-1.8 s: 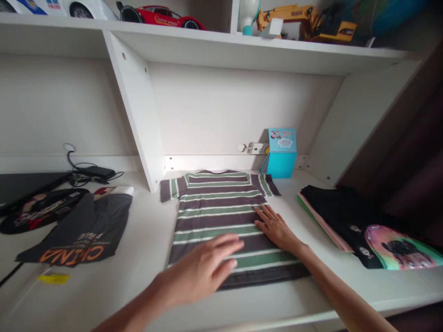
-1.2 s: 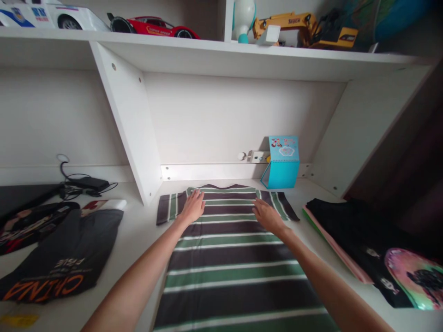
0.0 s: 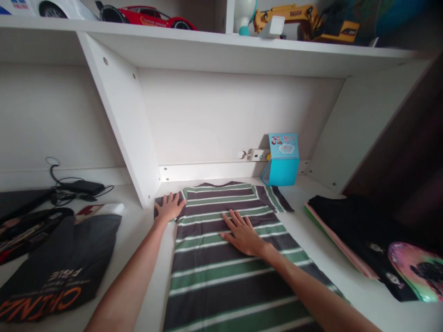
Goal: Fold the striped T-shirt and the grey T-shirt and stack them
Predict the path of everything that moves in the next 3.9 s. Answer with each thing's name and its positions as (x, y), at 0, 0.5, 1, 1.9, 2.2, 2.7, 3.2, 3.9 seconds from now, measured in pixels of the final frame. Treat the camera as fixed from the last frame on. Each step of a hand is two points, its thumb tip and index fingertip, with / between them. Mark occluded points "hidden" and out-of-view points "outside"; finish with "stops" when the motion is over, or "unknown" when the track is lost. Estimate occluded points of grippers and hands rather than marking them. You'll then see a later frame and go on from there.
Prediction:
green and dark striped T-shirt: (227, 242) (233, 244) (242, 249) (254, 245) (247, 245) (239, 239) stops
left hand: (185, 199)/(179, 193) (167, 204)/(163, 205) unknown
right hand: (224, 229)/(225, 211) outside (219, 304)/(213, 313) (233, 330)/(228, 289) (222, 326)/(208, 305) (221, 201)/(224, 192) (231, 201)/(228, 194) (216, 206)/(218, 195)

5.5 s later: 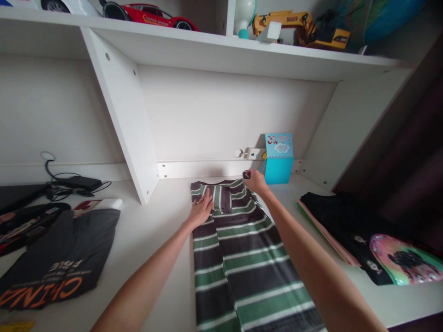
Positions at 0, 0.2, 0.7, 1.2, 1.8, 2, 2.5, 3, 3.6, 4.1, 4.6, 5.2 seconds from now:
green and dark striped T-shirt: (237, 240) (232, 243) (228, 247) (228, 245) (225, 241) (225, 239) (226, 244) (228, 253) (230, 260) (239, 253) (228, 232) (228, 230)
left hand: (212, 202)/(209, 189) (204, 197)/(198, 187) (210, 195)/(212, 193) (210, 205)/(208, 193) (207, 197)/(205, 190) (215, 205)/(209, 195) (214, 204)/(206, 193) (219, 217)/(210, 201) outside (214, 228)/(218, 224) (202, 204)/(202, 203) (204, 198)/(204, 194)
right hand: (240, 180)/(243, 178) (214, 200)/(212, 188) (284, 294)/(269, 278) (236, 203)/(228, 199) (221, 191)/(224, 184) (221, 192)/(226, 185) (226, 214)/(230, 201) (243, 256)/(240, 228) outside (258, 220)/(249, 218) (239, 198)/(238, 195) (245, 193)/(247, 191)

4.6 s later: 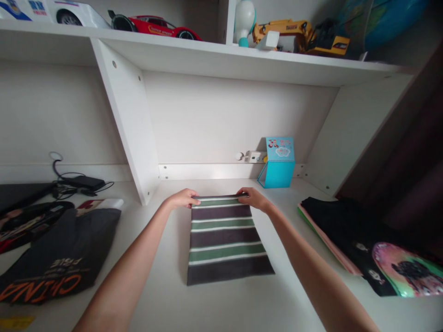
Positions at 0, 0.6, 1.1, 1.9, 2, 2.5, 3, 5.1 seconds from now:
green and dark striped T-shirt: (226, 235) (224, 239) (229, 255) (232, 275) (234, 270) (241, 265) (242, 262) hidden
left hand: (201, 207)/(201, 205) (202, 200)/(203, 197) (185, 213)/(192, 210) (221, 237)/(209, 217) (225, 238)/(213, 216) (223, 230)/(211, 210) (216, 240)/(207, 231) (156, 210)/(156, 204)
right hand: (239, 201)/(237, 199) (244, 197)/(246, 194) (237, 290)/(225, 282) (243, 251)/(242, 228) (238, 258)/(239, 233) (242, 229)/(247, 212) (259, 237)/(260, 231) unknown

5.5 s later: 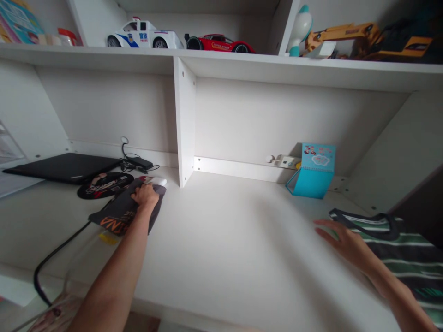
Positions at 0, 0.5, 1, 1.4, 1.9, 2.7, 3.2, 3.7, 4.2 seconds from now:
grey T-shirt with orange print: (132, 210) (211, 219) (218, 223) (242, 213) (288, 251) (255, 232) (245, 239) (244, 236) (249, 237)
left hand: (154, 192)/(154, 187) (252, 268)/(265, 257) (236, 226)/(248, 211) (262, 202)/(264, 196) (222, 169)/(222, 163) (227, 233)/(236, 229) (229, 202)/(223, 192) (230, 196)/(226, 187) (235, 192)/(230, 185)
right hand: (319, 231)/(316, 225) (267, 239)/(259, 221) (260, 238)/(247, 222) (273, 238)/(273, 221) (350, 215)/(349, 215) (329, 276)/(312, 265) (269, 215)/(272, 205) (260, 212)/(265, 203) (267, 198)/(268, 193)

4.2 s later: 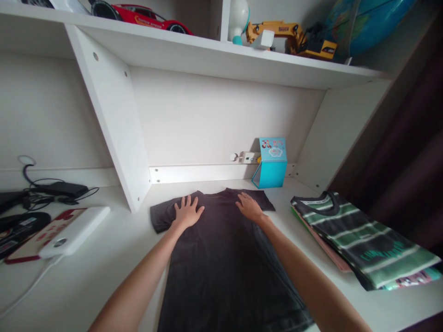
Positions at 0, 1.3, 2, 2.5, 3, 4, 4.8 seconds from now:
grey T-shirt with orange print: (223, 254) (223, 254) (221, 258) (220, 254) (232, 254) (242, 252) (232, 255)
left hand: (203, 205)/(197, 197) (207, 221)/(199, 208) (166, 207)/(160, 204) (157, 207)/(153, 207) (181, 178)/(179, 183) (221, 210)/(216, 200) (215, 207)/(211, 198)
right hand: (237, 203)/(237, 197) outside/(185, 296) outside outside (230, 303)/(230, 304) outside/(213, 300) (235, 309)/(226, 272)

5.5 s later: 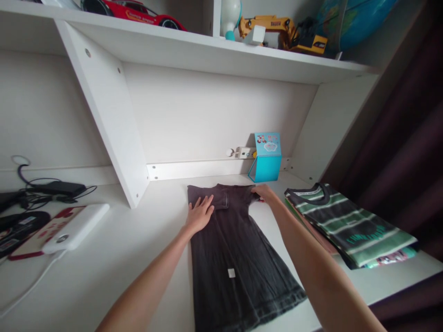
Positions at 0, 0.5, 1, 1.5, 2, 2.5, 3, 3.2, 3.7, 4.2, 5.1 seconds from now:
grey T-shirt with orange print: (232, 247) (223, 258) (221, 255) (218, 254) (216, 247) (214, 246) (214, 247) (217, 253) (217, 253) (225, 271) (216, 231)
left hand: (212, 206)/(213, 196) (198, 197)/(195, 190) (204, 197)/(202, 188) (219, 198)/(217, 190) (228, 197)/(222, 188) (221, 198)/(213, 188) (220, 199)/(210, 187) (218, 198)/(212, 185) (220, 296)/(218, 254) (200, 322)/(210, 304) (192, 211)/(196, 206)
right hand: (249, 184)/(251, 183) (208, 217)/(200, 208) (266, 285)/(260, 280) (227, 273)/(222, 244) (228, 289)/(221, 253) (228, 291)/(221, 255) (229, 291)/(222, 256) (228, 294)/(223, 258) outside/(233, 283) (281, 295)/(278, 300) (224, 200)/(226, 199)

